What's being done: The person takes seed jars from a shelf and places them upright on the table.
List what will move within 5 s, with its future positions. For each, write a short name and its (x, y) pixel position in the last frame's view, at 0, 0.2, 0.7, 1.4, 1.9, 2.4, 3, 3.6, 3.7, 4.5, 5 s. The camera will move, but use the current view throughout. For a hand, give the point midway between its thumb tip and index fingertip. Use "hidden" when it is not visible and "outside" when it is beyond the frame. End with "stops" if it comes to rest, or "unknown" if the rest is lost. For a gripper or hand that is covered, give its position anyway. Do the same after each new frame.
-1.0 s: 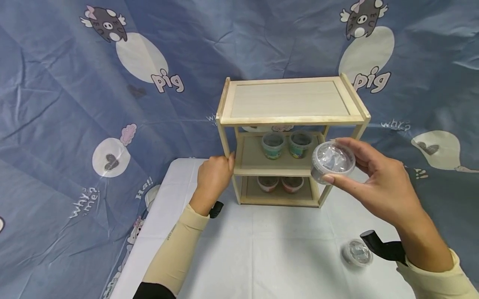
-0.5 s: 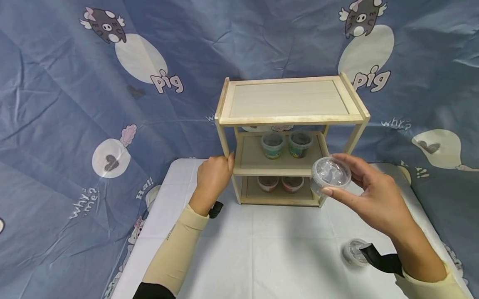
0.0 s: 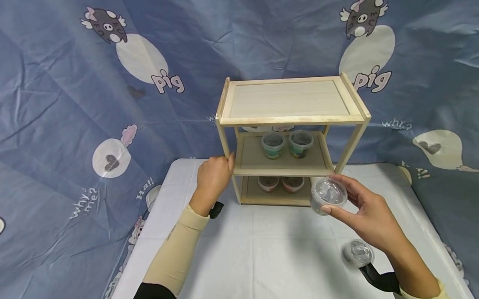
clear plastic seed jar: (329, 196) (327, 204) (328, 211) (326, 230) (324, 237) (325, 242) (324, 245) (328, 247) stops
right hand: (322, 192) (321, 199) (321, 207) (318, 227) (316, 233) (317, 239) (316, 244) (322, 247) (323, 248) (326, 247) (326, 234)

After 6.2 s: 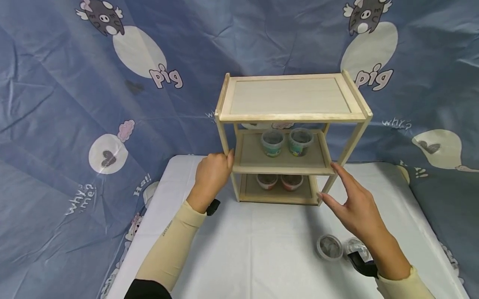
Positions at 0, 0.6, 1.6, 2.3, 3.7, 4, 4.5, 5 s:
right hand: (321, 180) (311, 163) (302, 153) (301, 145) (295, 138) stops

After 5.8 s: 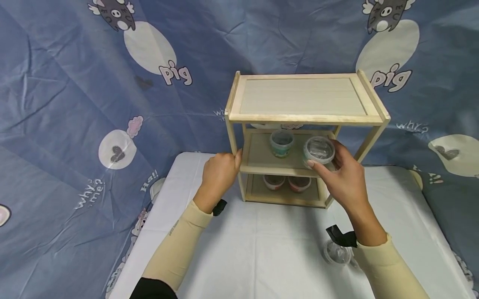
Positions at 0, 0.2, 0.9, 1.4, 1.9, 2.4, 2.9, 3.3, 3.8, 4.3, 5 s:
seed jar with green label: (319, 152) (321, 155) (322, 170) (321, 187) (320, 199) (315, 215) (312, 230) (310, 238) (308, 245) (307, 247) (307, 250)
right hand: (312, 151) (314, 155) (317, 170) (316, 185) (314, 198) (312, 213) (309, 230) (306, 236) (304, 242) (302, 245) (302, 249)

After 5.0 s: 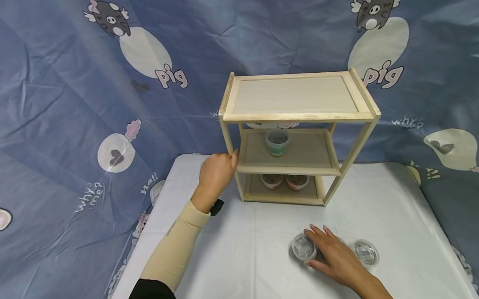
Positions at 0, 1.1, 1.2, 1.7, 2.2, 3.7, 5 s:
right hand: (299, 247) (304, 249) (305, 250) (308, 249) (314, 232) (296, 165) (276, 136)

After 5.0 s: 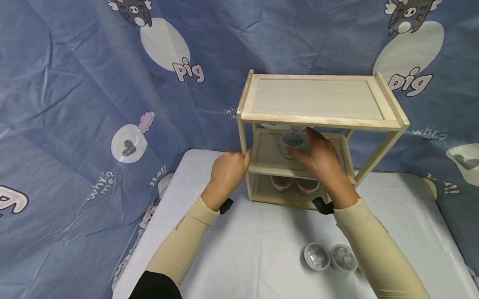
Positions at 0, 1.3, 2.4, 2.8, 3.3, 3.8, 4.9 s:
seed jar with green label: (292, 144) (293, 144) (297, 149) (301, 153) (300, 163) (298, 180) (294, 226)
right hand: (292, 137) (290, 141) (293, 146) (298, 152) (298, 164) (295, 180) (291, 226)

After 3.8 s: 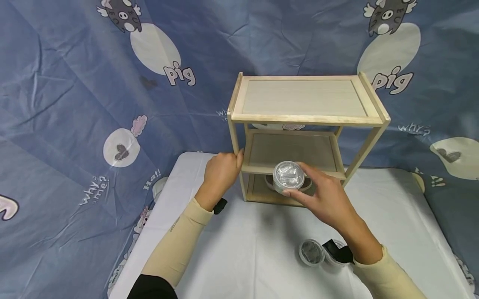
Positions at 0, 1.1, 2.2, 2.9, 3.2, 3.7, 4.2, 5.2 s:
seed jar with green label: (288, 178) (286, 223) (288, 243) (288, 245) stops
right hand: (285, 178) (283, 223) (284, 243) (285, 245) (285, 246) stops

